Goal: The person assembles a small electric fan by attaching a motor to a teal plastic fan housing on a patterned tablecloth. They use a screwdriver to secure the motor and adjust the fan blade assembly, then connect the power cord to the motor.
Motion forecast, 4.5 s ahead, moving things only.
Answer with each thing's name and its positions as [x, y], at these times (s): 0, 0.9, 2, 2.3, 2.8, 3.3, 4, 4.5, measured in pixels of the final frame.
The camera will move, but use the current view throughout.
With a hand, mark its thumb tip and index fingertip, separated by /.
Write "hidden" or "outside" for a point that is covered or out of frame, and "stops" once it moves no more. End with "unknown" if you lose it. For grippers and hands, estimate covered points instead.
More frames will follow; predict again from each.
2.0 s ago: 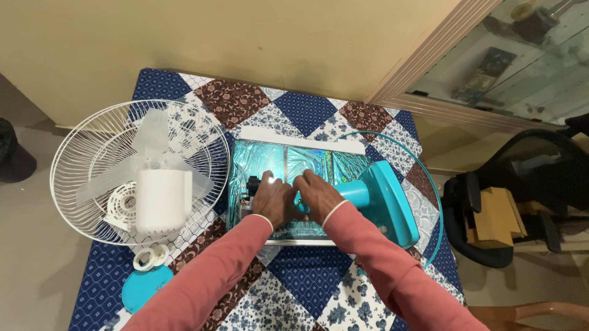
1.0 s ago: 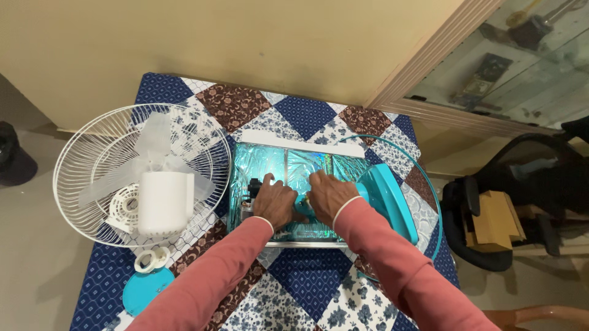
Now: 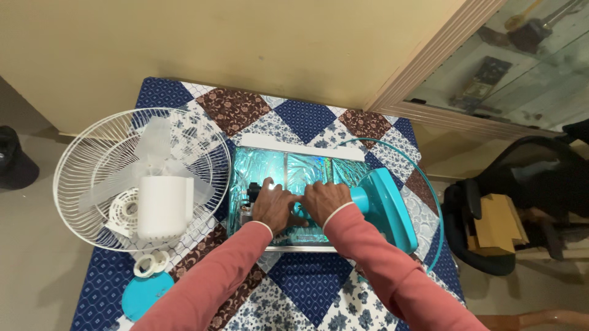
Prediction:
teal fan stand with motor: [357, 198] [356, 196] [346, 204] [345, 203] [346, 201] [340, 196] [350, 194] [350, 196]
yellow-handled screwdriver: hidden hidden [334, 243] [316, 233] [318, 234] [318, 230] [334, 226] hidden
left hand: [307, 228]/[289, 213] [306, 226]/[286, 209] [297, 240]/[291, 216] [302, 242]/[296, 219] [303, 240]/[294, 220] [299, 239]/[299, 214] [299, 220]/[294, 223] [298, 214]/[295, 215]
right hand: [300, 199]/[314, 195] [302, 202]/[315, 196] [329, 241]/[326, 229] [309, 231]/[311, 233] [305, 233]/[304, 233] [303, 233]/[302, 224] [333, 209]/[328, 207] [329, 203]/[324, 206]

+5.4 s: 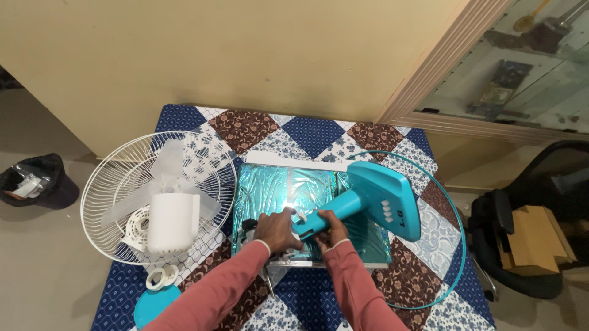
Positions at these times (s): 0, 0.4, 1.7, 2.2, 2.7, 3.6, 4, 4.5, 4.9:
teal fan stand with motor: [344, 205] [345, 203] [314, 184] [304, 188] [297, 186] [304, 189] stops
yellow-handled screwdriver: hidden hidden [324, 208] [332, 235] [305, 251] [298, 241] [302, 242] stops
left hand: [302, 252]/[294, 217] [299, 227]/[297, 230] [295, 230]/[296, 238] [288, 230]/[294, 238] [284, 227]/[290, 236] [291, 232]/[287, 236] [291, 233]/[290, 241] [292, 234]/[286, 233] [289, 234]/[285, 234]
right hand: [323, 212]/[321, 214] [327, 215]/[316, 211] [312, 206]/[310, 209] [316, 231]/[317, 230] [304, 253]/[312, 248] [301, 245]/[302, 242] [306, 248]/[308, 242] [305, 248]/[310, 241] [298, 248]/[315, 250]

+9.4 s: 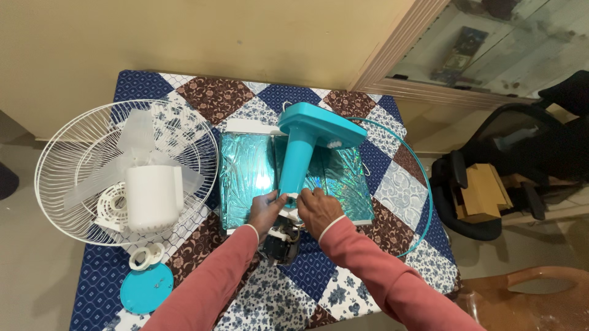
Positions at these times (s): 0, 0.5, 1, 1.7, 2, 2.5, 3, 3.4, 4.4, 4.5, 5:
teal fan stand with motor: [299, 154] [298, 155] [296, 153] [297, 147] [296, 145] [321, 157] [364, 170] [381, 187] [434, 212] [437, 211] [424, 195]
yellow-handled screwdriver: hidden [299, 202] [299, 201] [293, 190] [285, 188] [358, 129] hidden hidden [437, 181] [443, 183] [436, 180]
left hand: [287, 195]/[286, 192] [286, 195]/[283, 192] [285, 194]/[286, 191] [285, 191]/[287, 195] [284, 194]/[290, 195] [283, 194]/[286, 200] [255, 239]/[243, 238] [295, 249]/[259, 236] [310, 186]/[289, 187] [314, 183]/[295, 188] [308, 176]/[294, 194]
right hand: [306, 209]/[305, 200] [301, 206]/[308, 205] [302, 205]/[310, 205] [295, 195]/[302, 191] [296, 195]/[299, 189] [339, 152]/[357, 131] [340, 146]/[359, 131] [342, 146]/[360, 130] [407, 192]/[434, 185] [411, 194]/[439, 188] [405, 190]/[432, 186]

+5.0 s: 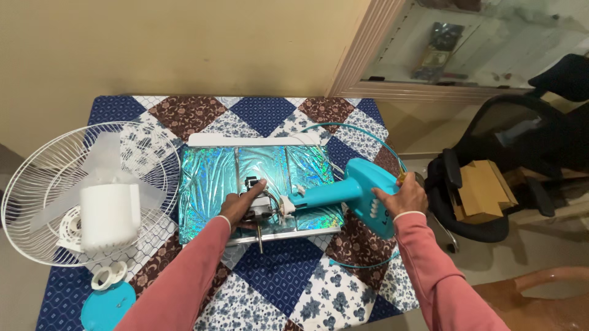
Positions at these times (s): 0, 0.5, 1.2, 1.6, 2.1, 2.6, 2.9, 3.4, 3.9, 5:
teal fan stand with motor: [340, 191] [330, 175] [330, 169] [330, 167] [334, 172] stops
yellow-handled screwdriver: [402, 177] [389, 169] [384, 164] [380, 154] [326, 188] [305, 211] [298, 208] [218, 256] [218, 256] hidden
left hand: [263, 183]/[257, 203] [260, 173]/[249, 191] [262, 169]/[241, 186] [244, 179]/[229, 185] [241, 196]/[228, 188] [252, 219]/[247, 211] [248, 224]/[245, 218] [236, 207]/[232, 199] [233, 225]/[230, 218] [286, 204]/[288, 188]
right hand: [374, 191]/[402, 185] [364, 179]/[389, 172] [362, 172]/[385, 167] [364, 173]/[383, 156] [325, 196]/[329, 192] [310, 220]/[309, 210] [307, 216]/[305, 200] outside unknown

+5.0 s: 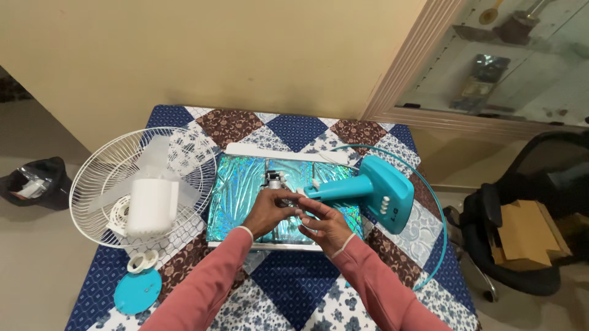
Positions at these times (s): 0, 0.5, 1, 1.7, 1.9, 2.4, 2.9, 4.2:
left hand: [300, 212]/[304, 198] [306, 199]/[309, 202] [305, 213]/[303, 214] [257, 236]/[248, 218] [234, 239]/[228, 223] [150, 235]/[153, 234] [135, 221]/[137, 225] [282, 207]/[270, 199]
right hand: [305, 221]/[302, 202] [317, 216]/[311, 204] [320, 205]/[328, 218] [278, 245]/[278, 205] [258, 248]/[257, 218] [204, 246]/[204, 238] [192, 243]/[195, 236] [329, 206]/[320, 186]

